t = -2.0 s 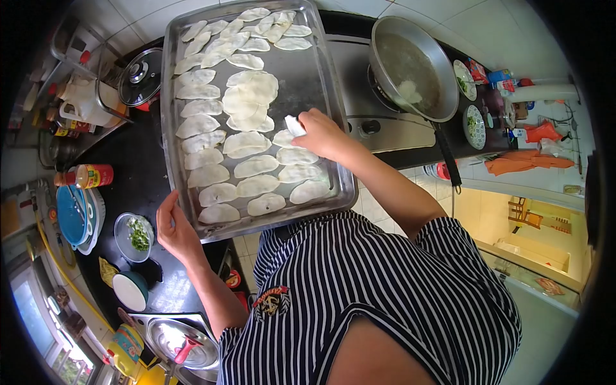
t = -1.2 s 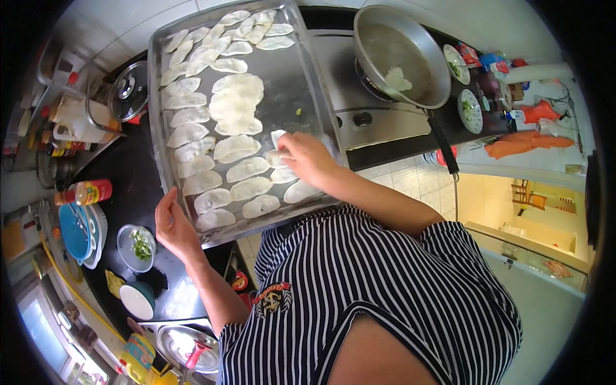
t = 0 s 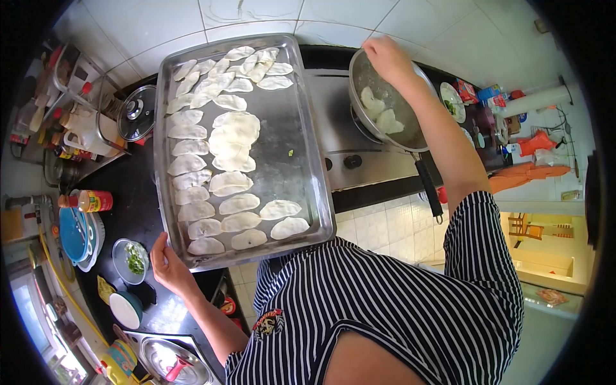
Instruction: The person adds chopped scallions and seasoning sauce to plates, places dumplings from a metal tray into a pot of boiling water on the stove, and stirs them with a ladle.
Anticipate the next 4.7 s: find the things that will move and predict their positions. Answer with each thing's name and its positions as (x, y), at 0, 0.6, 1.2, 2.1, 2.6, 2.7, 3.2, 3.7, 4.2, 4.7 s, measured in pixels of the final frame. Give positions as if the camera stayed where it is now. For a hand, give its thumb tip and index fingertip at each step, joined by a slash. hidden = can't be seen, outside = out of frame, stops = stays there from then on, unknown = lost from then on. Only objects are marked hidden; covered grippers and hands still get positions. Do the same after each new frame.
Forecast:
large rectangular metal tray: (243, 146) (234, 144) (235, 145) (245, 146) (247, 145) (246, 146) (239, 146) (228, 147) (233, 146) (243, 144)
handful of white dumplings: (267, 64) (258, 69) (254, 66) (390, 75) (405, 104) (405, 105) (405, 105) (405, 105) (405, 105) hidden
handful of white dumplings: (233, 84) (233, 84) (233, 84) (233, 84) (233, 84) (233, 84) (233, 84) (223, 82) (227, 93) (367, 62)
left hand: (166, 245)/(166, 236) (162, 252)/(160, 243) (164, 244)/(165, 234) (162, 235)/(162, 226) (162, 235)/(161, 225) (162, 235)/(160, 225) (161, 233)/(161, 223) (160, 228)/(159, 219) stops
right hand: (369, 47)/(366, 46) (243, 60)/(260, 45) (244, 68)/(255, 57) (384, 56)/(387, 54) (414, 95)/(413, 93) (425, 94)/(423, 95) (256, 91)/(266, 76) (209, 91)/(232, 71) (225, 102)/(222, 90) (362, 54)/(360, 42)

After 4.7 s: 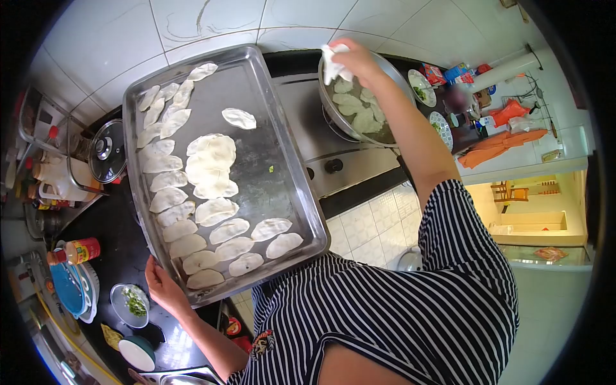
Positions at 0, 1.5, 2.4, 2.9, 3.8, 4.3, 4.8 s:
large rectangular metal tray: (221, 168) (191, 184) (213, 173) (224, 169) (221, 170) (206, 171) (197, 172)
handful of white dumplings: (157, 150) (154, 153) (165, 158) (336, 62) hidden hidden hidden
handful of white dumplings: (171, 94) (171, 94) (171, 94) (171, 94) (171, 94) (182, 93) (163, 105)
right hand: (330, 57)/(327, 45) (143, 162)/(140, 134) (169, 159)/(163, 155) (332, 56)/(329, 52) (365, 72)/(362, 58) (188, 83)/(188, 72) (147, 114)/(143, 96)

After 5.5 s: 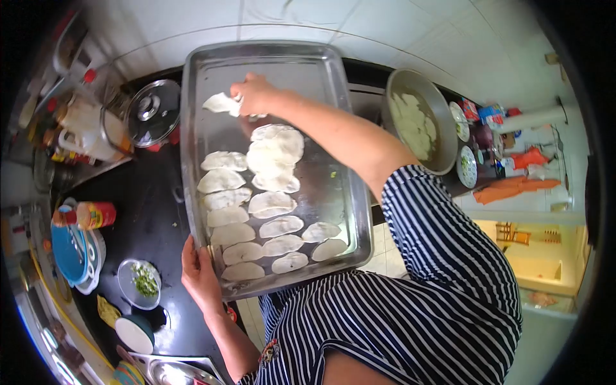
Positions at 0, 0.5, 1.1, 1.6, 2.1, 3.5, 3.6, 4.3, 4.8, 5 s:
large rectangular metal tray: (273, 162) (283, 162) (282, 161) (281, 164) (270, 169) (284, 167) (284, 168) (277, 176) (282, 173) (284, 171)
handful of white dumplings: (237, 104) (362, 71) (415, 102) hidden hidden hidden hidden hidden hidden hidden
pair of white dumplings: (306, 115) (306, 115) (306, 115) (306, 115) (265, 105) (435, 140) (439, 149) hidden hidden hidden
handful of white dumplings: (321, 232) (321, 232) (321, 232) (321, 232) (321, 232) (321, 232) (321, 232) (309, 235) (270, 246) (272, 252)
left hand: (201, 250)/(191, 238) (200, 248)/(191, 235) (199, 248)/(189, 234) (200, 248)/(190, 235) (200, 251)/(191, 238) (199, 235)/(192, 227) stops
right hand: (241, 115)/(230, 97) (366, 68)/(356, 55) (426, 102)/(422, 98) (345, 102)/(348, 102) (255, 114)/(263, 100) (441, 131)/(439, 132) (452, 131)/(452, 129) (312, 242)/(315, 228) (273, 254)/(272, 232) (280, 262)/(274, 243)

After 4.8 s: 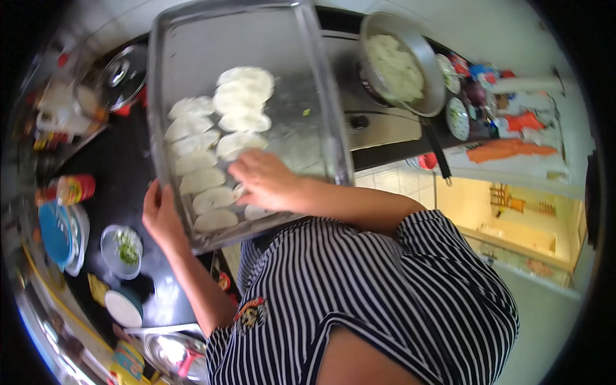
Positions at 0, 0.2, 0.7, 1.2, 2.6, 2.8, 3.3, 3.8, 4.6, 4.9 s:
large rectangular metal tray: (249, 114) (249, 113) (247, 112) (246, 113) (247, 111) (248, 110) (244, 112) (231, 127) (206, 299) (246, 367)
handful of white dumplings: (241, 191) (244, 198) (305, 151) (390, 59) hidden hidden hidden hidden hidden hidden
single white dumpling: (307, 192) (307, 192) (307, 192) (307, 192) (393, 75) (401, 75) hidden hidden hidden hidden
left hand: (165, 188)/(159, 182) (166, 187)/(160, 180) (164, 184)/(159, 178) (163, 183)/(159, 177) (163, 184)/(162, 178) (161, 187)/(160, 181) (173, 182)/(168, 179) (172, 191)/(160, 179) (263, 362)/(254, 357) (311, 377)/(306, 375)
right hand: (243, 198)/(240, 174) (252, 207)/(244, 186) (305, 146)/(300, 136) (403, 54)/(402, 54) (408, 79)/(406, 74) (411, 71)/(411, 71) (358, 148)/(361, 138) (335, 154)/(331, 153) (303, 241)/(298, 238) (269, 338)/(264, 330)

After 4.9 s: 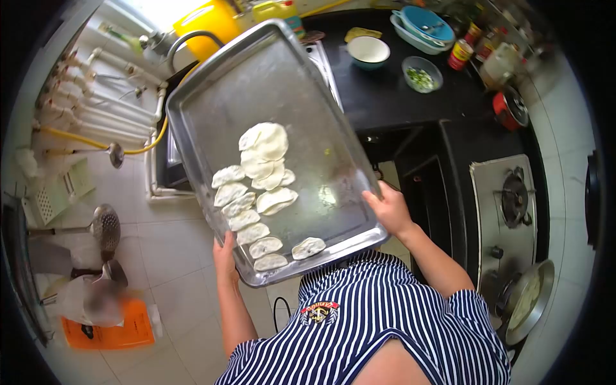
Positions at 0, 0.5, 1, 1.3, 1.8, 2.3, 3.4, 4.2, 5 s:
large rectangular metal tray: (274, 154) (223, 152) (214, 137) (212, 137) stops
long-handled metal spatula: (106, 275) (106, 275) (106, 275) (106, 275) (106, 275) (73, 285) (217, 135) (502, 336) (490, 376)
left hand: (229, 231)/(228, 225) (188, 207)/(190, 205) (181, 183)/(183, 183) (179, 180)/(179, 183) (173, 223)/(181, 224) (88, 278)/(88, 281) (182, 146)/(181, 139) (442, 227)/(470, 208) (469, 295)/(485, 296)
right hand: (366, 192)/(368, 189) (279, 155)/(283, 153) (255, 150)/(263, 152) (249, 149)/(259, 148) (266, 152)/(271, 150) (302, 170)/(301, 167) (265, 120)/(244, 152) (465, 371)/(479, 362) outside

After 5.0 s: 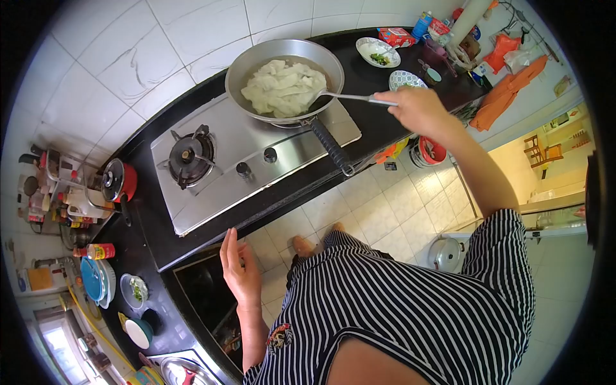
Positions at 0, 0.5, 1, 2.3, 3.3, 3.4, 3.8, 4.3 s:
long-handled metal spatula: (348, 97) (312, 88) (328, 59) (313, 83) (331, 92) (321, 89) (316, 74) (345, 80)
left hand: (243, 249)/(234, 230) (257, 242)/(246, 226) (289, 222)/(278, 204) (316, 198)/(303, 182) (328, 155)/(346, 148) stops
right hand: (394, 109)/(378, 97) (347, 104)/(335, 91) (355, 74)/(350, 65) (350, 88)/(339, 80) (371, 106)/(361, 95) (360, 103)/(350, 92) (345, 87)/(337, 78) (389, 88)/(383, 81)

